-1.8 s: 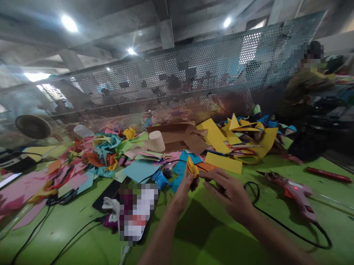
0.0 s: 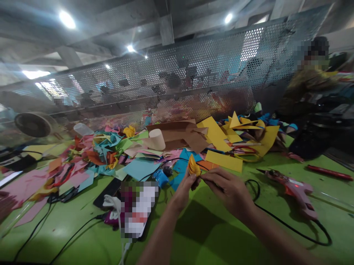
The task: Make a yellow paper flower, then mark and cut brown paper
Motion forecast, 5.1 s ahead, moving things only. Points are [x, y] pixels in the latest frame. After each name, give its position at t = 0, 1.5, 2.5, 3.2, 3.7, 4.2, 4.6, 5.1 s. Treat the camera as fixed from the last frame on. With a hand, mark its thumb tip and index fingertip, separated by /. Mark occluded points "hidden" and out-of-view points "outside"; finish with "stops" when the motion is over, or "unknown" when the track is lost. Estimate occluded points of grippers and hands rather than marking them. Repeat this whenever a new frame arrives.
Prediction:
left hand: [196, 173]/[198, 176] [196, 174]/[199, 171] [204, 180]/[204, 173] [196, 173]/[199, 169] [196, 173]/[200, 173] [198, 177]/[200, 173] [202, 181]/[198, 162] [202, 178]/[200, 164]

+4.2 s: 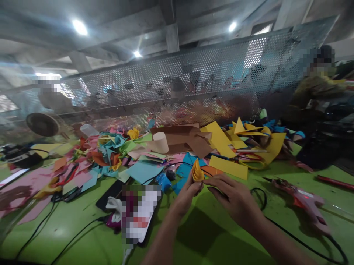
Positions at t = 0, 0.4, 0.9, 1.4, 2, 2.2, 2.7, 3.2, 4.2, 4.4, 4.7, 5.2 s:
yellow paper flower: [197, 172] [198, 171] [199, 171] [202, 172] [204, 172] [206, 173] [208, 172] [203, 172] [198, 170] stops
left hand: [202, 182]/[204, 179] [206, 187]/[202, 167] [206, 184]/[205, 169] [207, 184]/[205, 178] [206, 185]/[204, 180] [208, 185]/[206, 179] [208, 181]/[208, 179] [208, 180]/[209, 179] [201, 176]/[205, 176] [202, 176]/[205, 179] [202, 177]/[206, 182] [203, 178]/[207, 177]
right hand: [212, 186]/[202, 182] [211, 186]/[201, 181] [211, 186]/[202, 182] [210, 183]/[206, 183] [209, 184]/[207, 184] [209, 183]/[210, 185] [212, 181]/[211, 183] [211, 183]/[208, 183] [214, 182]/[209, 179] [214, 181]/[209, 180] [214, 181]/[209, 182] [213, 184]/[205, 182]

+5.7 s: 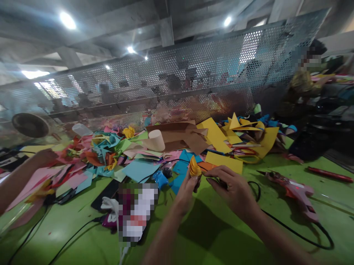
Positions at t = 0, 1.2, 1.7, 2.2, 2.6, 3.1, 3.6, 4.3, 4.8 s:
yellow paper flower: [194, 168] [188, 166] [188, 166] [185, 164] [187, 165] [189, 166] stops
pink hot glue gun: [293, 188] [293, 188] [268, 179] [247, 170] [232, 164] [226, 169] stops
left hand: [197, 173]/[201, 172] [191, 173]/[195, 170] [191, 172]/[194, 168] [188, 169]/[191, 168] [190, 170]/[192, 172] [192, 172]/[195, 172] stops

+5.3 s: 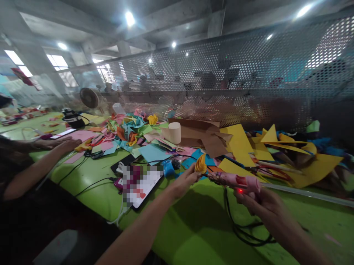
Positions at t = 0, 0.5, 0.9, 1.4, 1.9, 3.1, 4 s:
pink hot glue gun: [239, 183] [240, 181] [236, 184] [239, 180] [244, 176] [224, 199] [224, 199]
right hand: [233, 193]/[238, 201] [235, 191]/[238, 198] [232, 192]/[235, 199] [235, 191]/[242, 202] [239, 184]/[241, 195] [209, 173]/[203, 173] [209, 175]/[207, 179]

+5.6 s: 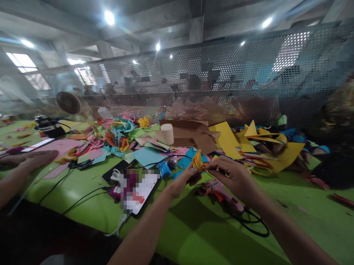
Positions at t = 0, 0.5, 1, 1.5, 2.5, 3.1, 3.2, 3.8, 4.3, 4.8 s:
yellow paper flower: [197, 161] [199, 164] [192, 159] [187, 159] [184, 156] [188, 158] [188, 158] [191, 161] stops
pink hot glue gun: [220, 191] [220, 191] [220, 191] [220, 189] [232, 160] [236, 164] [234, 165] [230, 168] stops
left hand: [198, 167]/[201, 170] [200, 169]/[204, 172] [196, 173]/[198, 167] [197, 167]/[196, 164] [194, 162]/[192, 161] [196, 165]/[194, 164] [196, 166]/[194, 164] [198, 168]/[195, 160] [199, 169]/[195, 161] [199, 169]/[196, 163]
right hand: [210, 169]/[206, 171] [208, 171]/[206, 174] [220, 163]/[218, 163] [221, 186]/[224, 189] [234, 174]/[231, 166] [230, 173]/[225, 175] [228, 176]/[226, 180] [223, 178]/[225, 185] [223, 179]/[220, 182] [222, 179]/[224, 186]

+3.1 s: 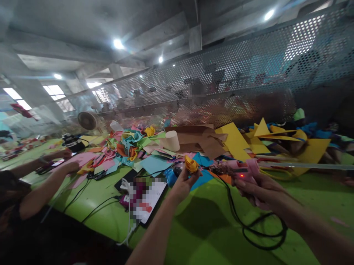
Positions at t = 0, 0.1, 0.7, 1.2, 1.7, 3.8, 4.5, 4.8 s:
yellow paper flower: [191, 164] [192, 165] [195, 167] [194, 167] [195, 167] [195, 161] [209, 166] [211, 166]
pink hot glue gun: [240, 169] [238, 170] [234, 174] [235, 174] [234, 175] [219, 206] stops
left hand: [200, 172]/[199, 170] [200, 173]/[199, 170] [202, 175]/[200, 166] [203, 175]/[200, 167] [203, 176]/[202, 169] [200, 176]/[200, 167] [211, 184]/[213, 174] [212, 183]/[215, 176]
right hand: [233, 179]/[232, 181] [232, 182]/[233, 186] [228, 185]/[232, 193] [227, 185]/[227, 189] [227, 186]/[230, 193] [223, 189]/[228, 195] [215, 177]/[209, 177] [216, 177]/[211, 179]

